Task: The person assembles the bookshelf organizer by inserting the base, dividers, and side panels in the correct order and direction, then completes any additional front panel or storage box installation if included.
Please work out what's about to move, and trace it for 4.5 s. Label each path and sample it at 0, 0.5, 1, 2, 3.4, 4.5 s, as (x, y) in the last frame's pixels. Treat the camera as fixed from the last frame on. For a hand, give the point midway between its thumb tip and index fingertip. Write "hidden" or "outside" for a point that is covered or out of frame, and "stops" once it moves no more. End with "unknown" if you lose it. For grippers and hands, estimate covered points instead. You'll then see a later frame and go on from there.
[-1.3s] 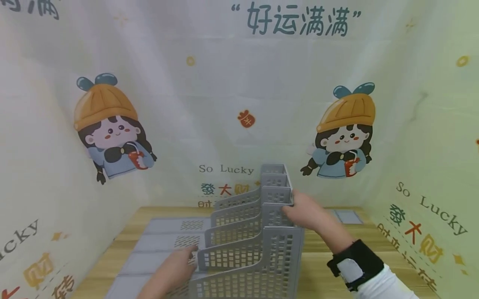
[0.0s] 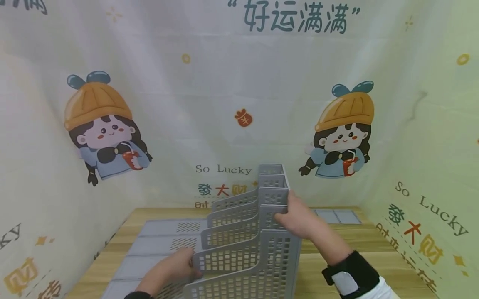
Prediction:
gray perforated divider panel: (261, 276) (261, 276) (263, 273) (265, 274) (277, 269) (275, 273)
left hand: (201, 262) (200, 264) (203, 237) unknown

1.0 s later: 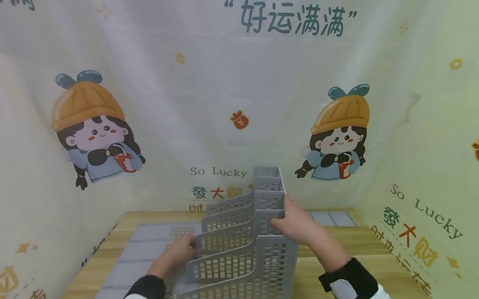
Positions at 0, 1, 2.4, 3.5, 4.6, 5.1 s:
gray perforated divider panel: (260, 278) (261, 279) (274, 274) (272, 278) stops

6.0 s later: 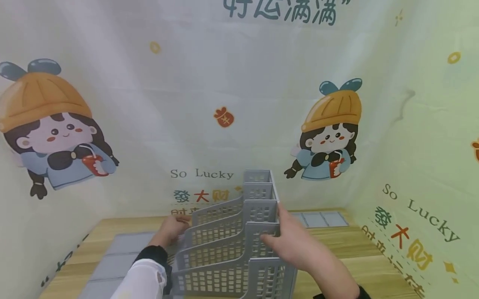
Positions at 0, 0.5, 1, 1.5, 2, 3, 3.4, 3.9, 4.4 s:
large gray slotted back panel: (125, 264) (125, 264) (125, 264) (125, 264) (125, 264) (125, 264) (125, 264) (125, 264) (112, 272)
left hand: (187, 218) (192, 216) (190, 212) (189, 205) (188, 207) (188, 211) (186, 214) (185, 221) (184, 238)

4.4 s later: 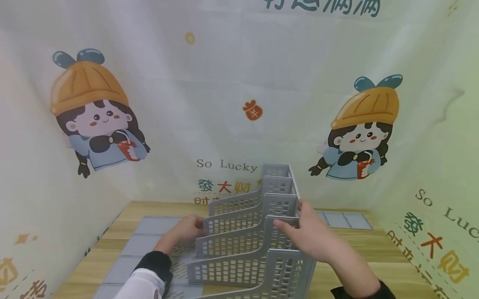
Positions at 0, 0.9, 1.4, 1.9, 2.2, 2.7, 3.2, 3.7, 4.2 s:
left hand: (207, 225) (207, 229) (203, 230) (200, 227) (192, 231) (193, 249) (186, 273) stops

